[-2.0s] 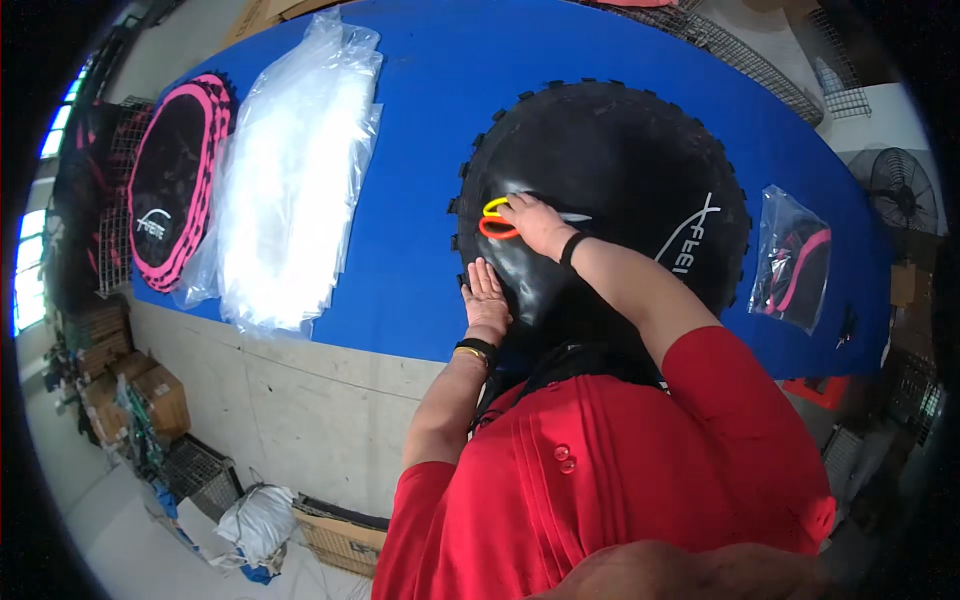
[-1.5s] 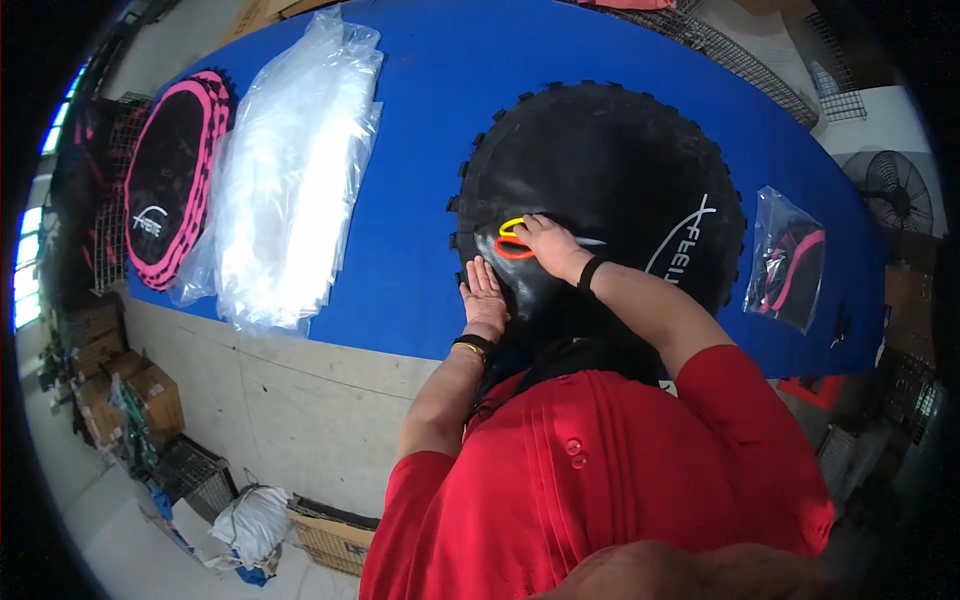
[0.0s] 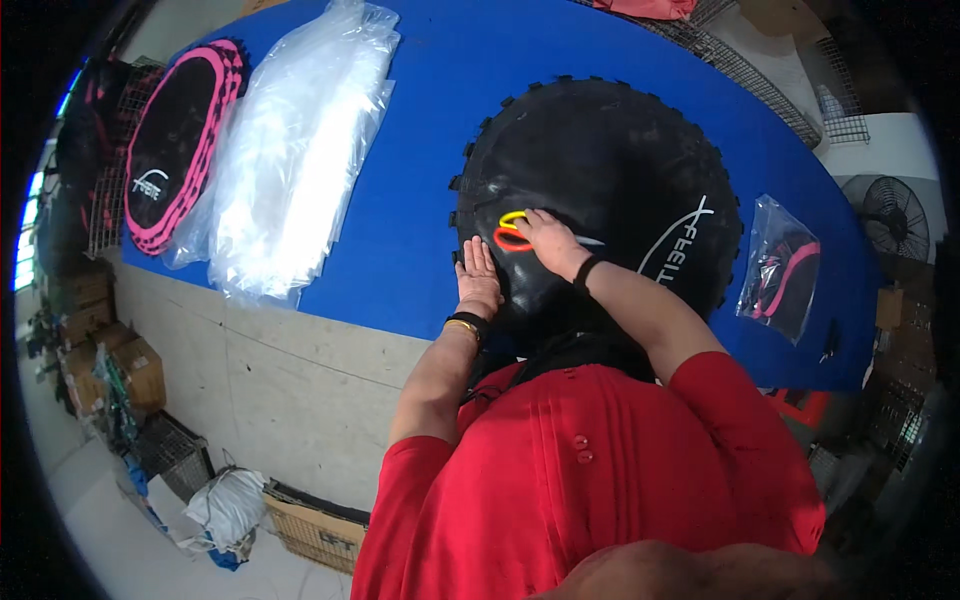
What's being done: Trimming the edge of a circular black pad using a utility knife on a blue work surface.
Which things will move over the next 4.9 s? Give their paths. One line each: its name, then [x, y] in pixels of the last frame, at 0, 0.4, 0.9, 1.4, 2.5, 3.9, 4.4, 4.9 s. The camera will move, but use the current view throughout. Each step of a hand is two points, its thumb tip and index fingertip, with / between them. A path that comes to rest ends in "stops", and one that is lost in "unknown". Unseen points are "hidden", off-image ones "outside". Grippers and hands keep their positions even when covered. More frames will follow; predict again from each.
scissors with yellow and orange handles: [534, 234] [523, 212] [528, 231] [502, 216] [506, 190] [562, 270] [517, 235] [597, 287]
right hand: [533, 235]/[519, 219] [522, 214]/[509, 198] [527, 234]/[514, 218] [502, 217]/[491, 201] [507, 189]/[498, 177] [561, 273]/[544, 257] [515, 237]/[505, 224] [595, 291]/[585, 273]

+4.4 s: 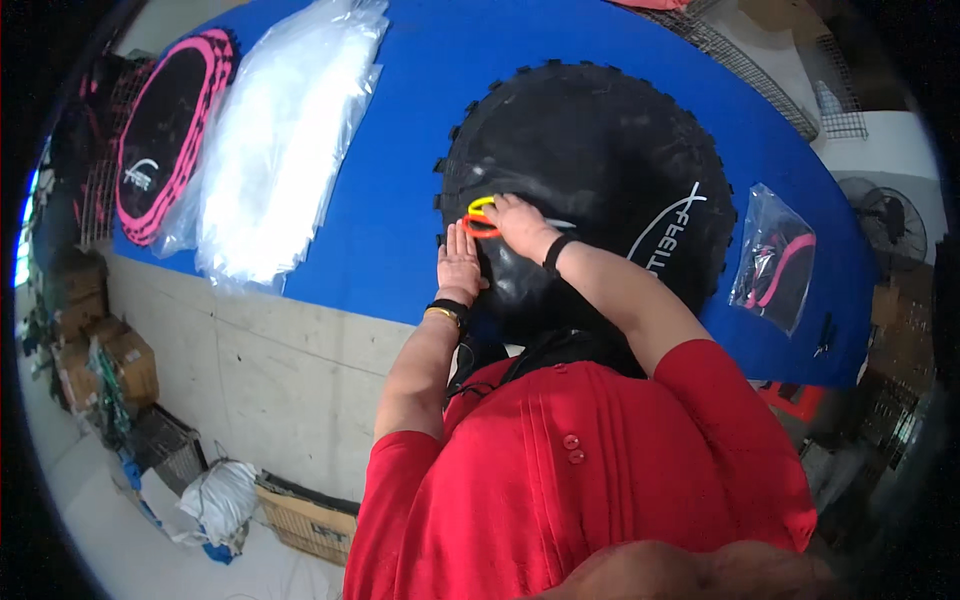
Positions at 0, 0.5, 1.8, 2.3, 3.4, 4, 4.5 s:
scissors with yellow and orange handles: [504, 219] [585, 273] [591, 329] [650, 325] [644, 320] [619, 301] [653, 333]
left hand: [485, 286]/[466, 226] [480, 284]/[463, 223] [467, 313]/[484, 284] [492, 338]/[477, 294] [516, 338]/[487, 297] stops
right hand: [502, 221]/[492, 207] [583, 277]/[574, 258] [590, 330]/[586, 316] [649, 327]/[647, 315] [642, 324]/[630, 315] [616, 307]/[605, 295] [651, 337]/[636, 329]

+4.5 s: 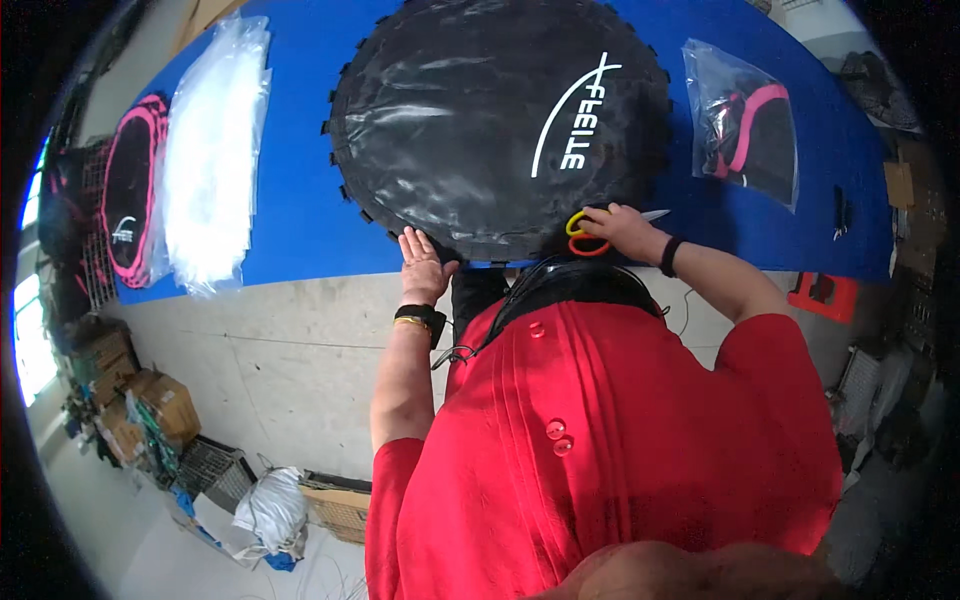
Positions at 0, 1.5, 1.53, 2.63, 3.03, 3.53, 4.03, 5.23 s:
scissors with yellow and orange handles: [606, 226] [549, 233] [551, 235] [495, 226] [436, 207] [471, 222] [469, 223] [459, 202]
left hand: [456, 264]/[417, 232] [440, 262]/[420, 230] [439, 263]/[420, 230] [400, 251]/[408, 223] [389, 246]/[394, 215] [387, 250]/[397, 218] [384, 245]/[384, 204] [384, 247]/[386, 207]
right hand: [605, 232]/[584, 226] [546, 246]/[527, 241] [550, 246]/[531, 242] [494, 234]/[475, 231] [441, 213]/[420, 209] [469, 226]/[450, 222] [471, 228]/[448, 223] [463, 201]/[440, 196]

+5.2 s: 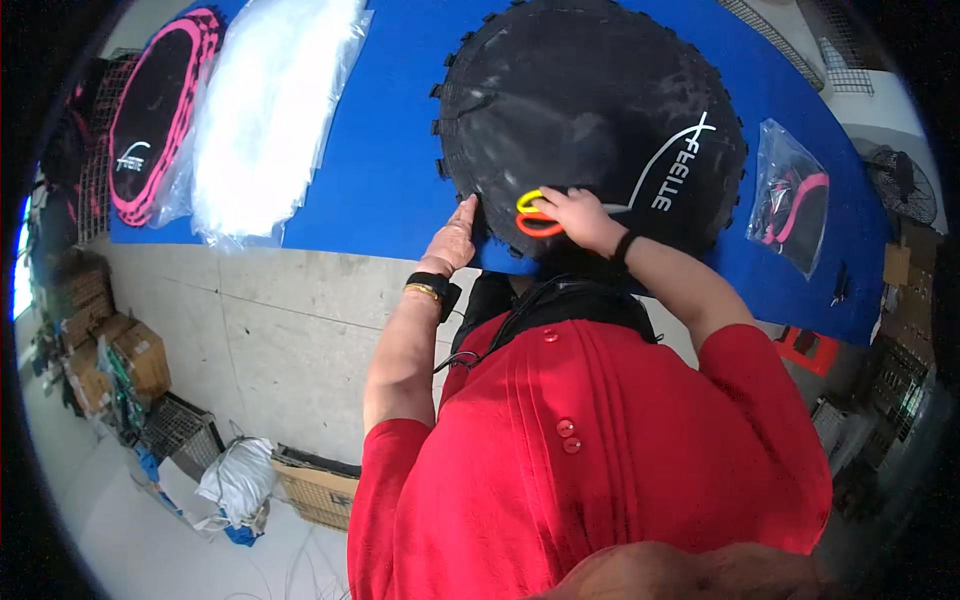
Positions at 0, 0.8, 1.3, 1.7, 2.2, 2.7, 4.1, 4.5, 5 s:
scissors with yellow and orange handles: [557, 213] [564, 217] [540, 207] [526, 202] [546, 214] [609, 244] [676, 261] [630, 225] [683, 249]
left hand: [463, 238]/[472, 197] [466, 240]/[486, 211] [475, 255]/[494, 222] [475, 257]/[496, 224] [473, 254]/[495, 220] [478, 255]/[488, 219] [523, 286]/[514, 247] [522, 288]/[513, 247] [535, 289]/[511, 248]
right hand: [561, 214]/[538, 202] [567, 218]/[546, 208] [542, 208]/[524, 195] [526, 205]/[509, 193] [548, 218]/[527, 205] [610, 247]/[592, 235] [676, 264]/[662, 253] [632, 229]/[618, 218] [685, 249]/[677, 237]

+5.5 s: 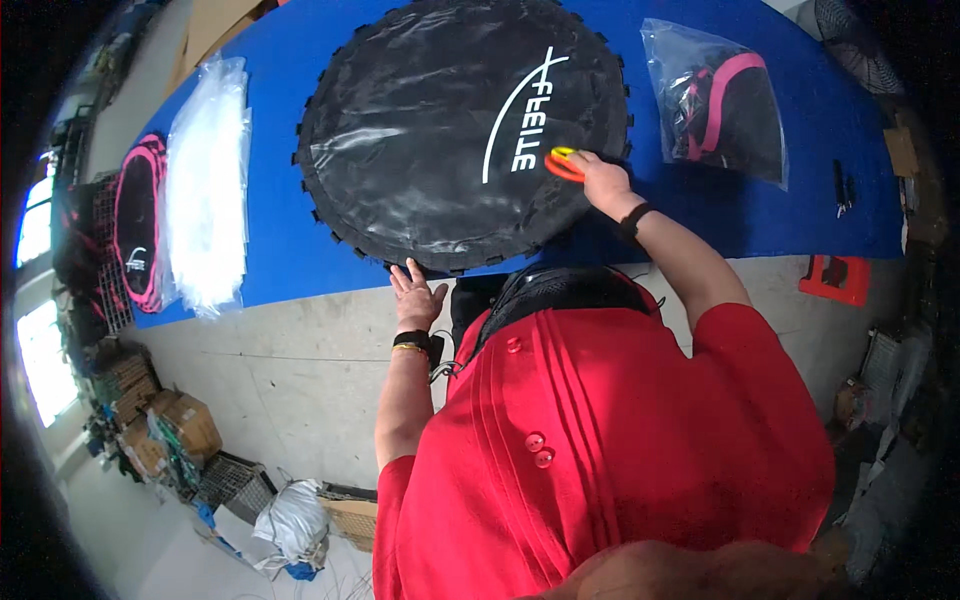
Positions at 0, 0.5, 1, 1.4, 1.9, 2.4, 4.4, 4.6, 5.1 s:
scissors with yellow and orange handles: [579, 169] [566, 220] [542, 227] [537, 217] [509, 216] [508, 221] [528, 224] [507, 217] [526, 226]
left hand: [446, 286]/[406, 259] [426, 255]/[387, 232] [432, 246]/[384, 227] [432, 246]/[383, 226] [432, 246]/[385, 225] [406, 250]/[388, 222] unknown
right hand: [588, 173]/[571, 157] [569, 222]/[549, 216] [541, 230]/[525, 226] [535, 223]/[519, 216] [508, 221]/[490, 216] [506, 228]/[488, 215] [530, 228]/[510, 222] [507, 219]/[489, 210] [528, 231]/[510, 218]

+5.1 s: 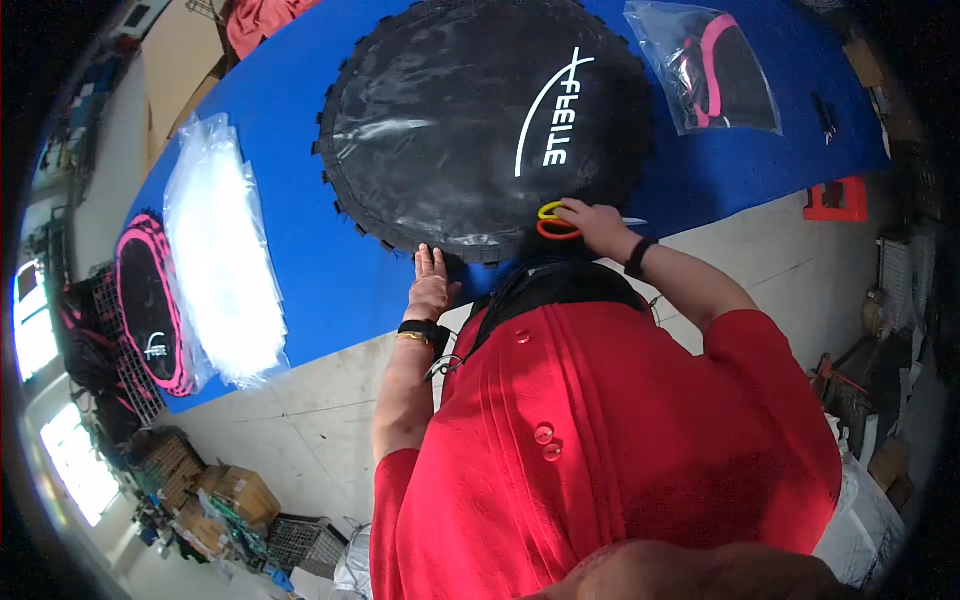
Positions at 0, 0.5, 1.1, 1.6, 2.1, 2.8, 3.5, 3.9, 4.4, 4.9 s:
scissors with yellow and orange handles: [576, 220] [555, 205] [583, 122] [597, 163] [600, 141] [612, 118] [578, 222] [582, 213] stops
right hand: [579, 224]/[559, 216] [557, 206]/[542, 194] [587, 124]/[579, 111] [605, 165]/[592, 149] [604, 146]/[598, 131] [614, 120]/[615, 118] [584, 228]/[567, 210] stops

